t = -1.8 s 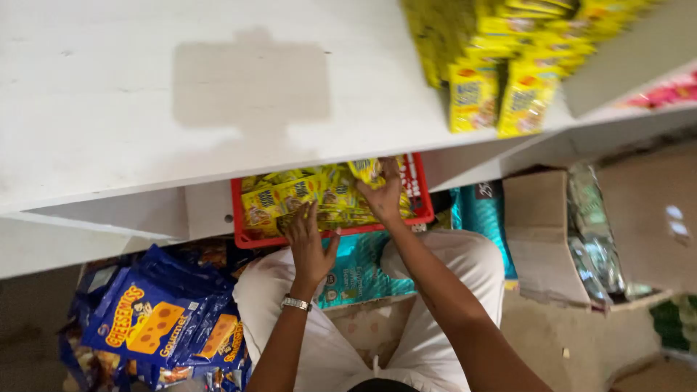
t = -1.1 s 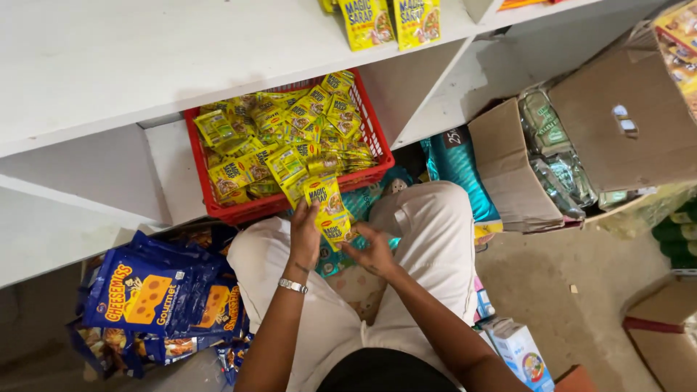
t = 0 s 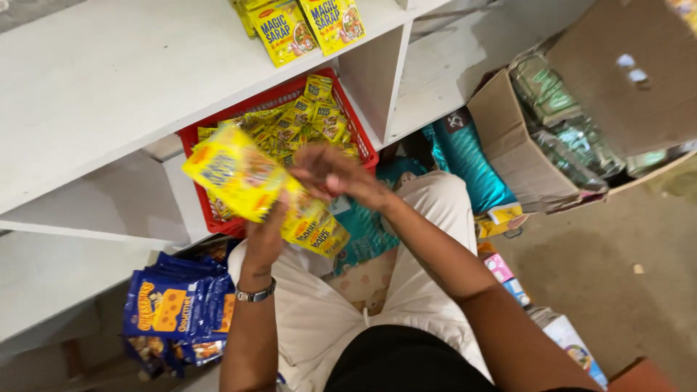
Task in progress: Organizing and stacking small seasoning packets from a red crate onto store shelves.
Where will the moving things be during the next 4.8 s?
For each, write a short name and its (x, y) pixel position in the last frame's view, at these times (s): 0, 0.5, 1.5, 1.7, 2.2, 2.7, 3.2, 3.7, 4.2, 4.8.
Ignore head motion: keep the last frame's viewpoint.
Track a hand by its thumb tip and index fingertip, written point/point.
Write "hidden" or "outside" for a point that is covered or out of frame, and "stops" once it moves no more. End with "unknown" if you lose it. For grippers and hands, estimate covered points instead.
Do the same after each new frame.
yellow Magic Sarap sachet strip: (261, 187) (189, 239) (310, 224) (292, 215) (257, 198) (283, 127) outside outside outside hidden
left hand: (288, 198)/(299, 179) (134, 215)/(95, 203) (331, 236)/(328, 218) (311, 228)/(307, 210) (246, 187)/(232, 159) (261, 103)/(260, 82) outside outside outside (281, 163)/(275, 155)
right hand: (333, 182)/(299, 163) (336, 257)/(332, 254) (288, 174)/(304, 166) (288, 188)/(294, 167) (303, 211)/(309, 206) (348, 175)/(316, 93) outside outside outside (320, 138)/(314, 126)

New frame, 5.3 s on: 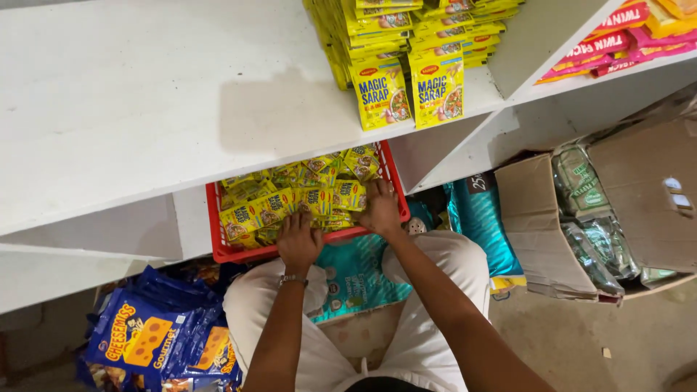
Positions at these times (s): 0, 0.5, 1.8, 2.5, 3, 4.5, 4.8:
yellow Magic Sarap sachet strip: (332, 198) (360, 239) (351, 272) (341, 251) (345, 263) (333, 276) (329, 277)
left hand: (317, 228)/(308, 211) (344, 255)/(332, 239) (342, 277)/(342, 268) (334, 278)/(331, 264) (337, 282)/(329, 274) (324, 281)/(318, 262) (319, 277)/(313, 260)
right hand: (351, 211)/(364, 182) (364, 273)/(397, 244) (356, 238)/(388, 190) (356, 274)/(349, 245) (360, 279)/(360, 263) (351, 288)/(343, 255) (350, 285)/(342, 254)

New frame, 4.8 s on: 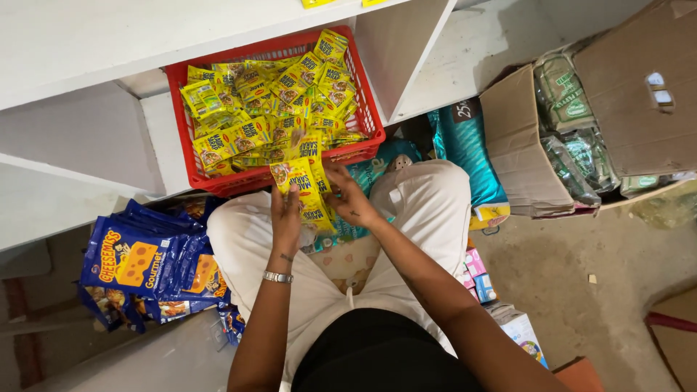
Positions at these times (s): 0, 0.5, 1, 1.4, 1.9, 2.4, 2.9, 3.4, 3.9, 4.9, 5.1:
yellow Magic Sarap sachet strip: (304, 185) (303, 196) (307, 205) (313, 217) (319, 211) (315, 194) (303, 172) (252, 180) (284, 211) (299, 208) (318, 213)
left hand: (295, 187)/(290, 175) (286, 185)/(288, 172) (277, 181)/(296, 179) (291, 189)/(298, 183) (315, 204)/(307, 190) (316, 197)/(303, 178) (303, 190)/(277, 164) (231, 178)/(233, 160) (251, 198)/(268, 184) (297, 197)/(296, 185) (318, 209)/(317, 189)
right hand: (326, 196)/(316, 164) (329, 194)/(323, 173) (334, 213)/(338, 213) (344, 239)/(343, 241) (332, 196)/(326, 192) (339, 196)/(354, 155) (312, 187)/(312, 158) (329, 182)/(315, 175) (301, 229)/(313, 211) (359, 209)/(365, 200) (360, 189)/(362, 163)

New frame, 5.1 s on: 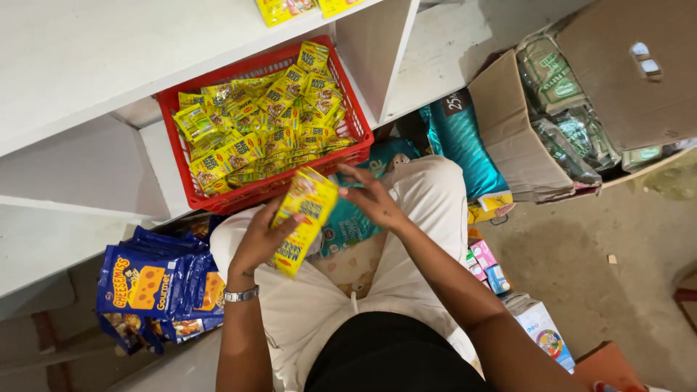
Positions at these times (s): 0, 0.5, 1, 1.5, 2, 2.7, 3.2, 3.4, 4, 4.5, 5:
yellow Magic Sarap sachet strip: (303, 220) (319, 221) (363, 181) (398, 24) outside outside hidden hidden hidden hidden hidden
yellow Magic Sarap sachet strip: (227, 158) (227, 158) (227, 158) (227, 158) (227, 158) (227, 158) (227, 158) (227, 158) (240, 156) (261, 177) (299, 173)
left hand: (301, 216)/(299, 196) (332, 217)/(312, 177) (366, 207)/(346, 161) (363, 162)/(375, 144) outside outside unknown
right hand: (343, 191)/(343, 166) (338, 208)/(323, 176) (351, 175)/(336, 152) (437, 2)/outside outside outside outside (327, 94)/(324, 89) (284, 172)/(280, 140) (319, 213)/(330, 176) (334, 197)/(330, 187)

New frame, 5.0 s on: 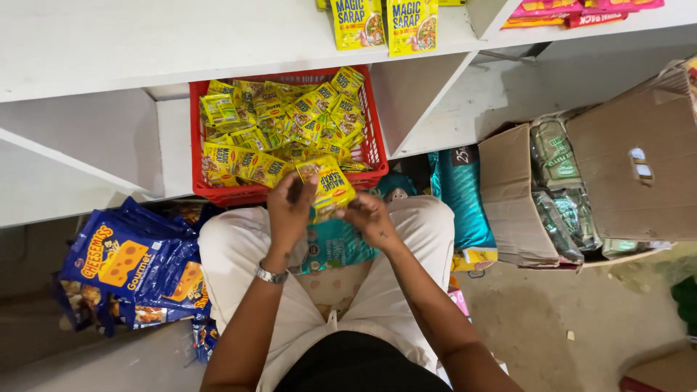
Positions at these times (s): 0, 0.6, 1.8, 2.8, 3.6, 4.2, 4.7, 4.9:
yellow Magic Sarap sachet strip: (316, 183) (325, 196) (310, 200) (321, 209) (337, 209) (291, 188) (212, 203) (212, 210)
left hand: (313, 180)/(310, 184) (337, 212)/(337, 197) (300, 202)/(311, 196) (349, 279)/(345, 259) (334, 230)/(321, 201) (309, 210)/(295, 186) (213, 205)/(210, 183) (213, 215)/(212, 182)
right hand: (340, 214)/(338, 204) (338, 188)/(334, 172) (340, 229)/(345, 208) (353, 278)/(344, 193) (334, 222)/(348, 190) (311, 205)/(308, 177) (338, 254)/(330, 243) (338, 232)/(334, 225)

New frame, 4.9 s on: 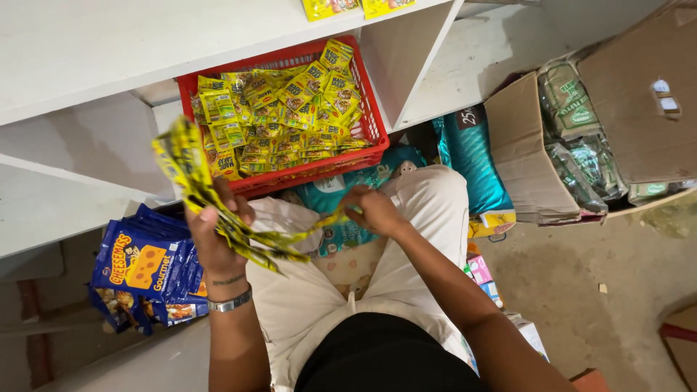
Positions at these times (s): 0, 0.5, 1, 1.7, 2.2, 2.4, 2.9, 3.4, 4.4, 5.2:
yellow Magic Sarap sachet strip: (216, 205) (298, 188) (290, 185) (299, 171) (311, 99) (289, 49) outside outside outside hidden
yellow Magic Sarap sachet strip: hidden hidden hidden hidden hidden hidden hidden hidden (290, 148) (327, 266)
left hand: (213, 210)/(209, 177) (325, 213)/(293, 175) (304, 210)/(290, 181) (341, 183)/(322, 164) (312, 87)/(267, 46) (285, 41)/outside outside outside (274, 210)/(272, 204) (316, 272)/(304, 250)
right hand: (347, 212)/(342, 206) (322, 181)/(321, 176) (343, 197)/(322, 182) (332, 173)/(326, 149) (329, 143)/(349, 73) (318, 104)/(337, 6) (356, 15)/outside outside (318, 163)/(326, 135) (338, 290)/(346, 272)

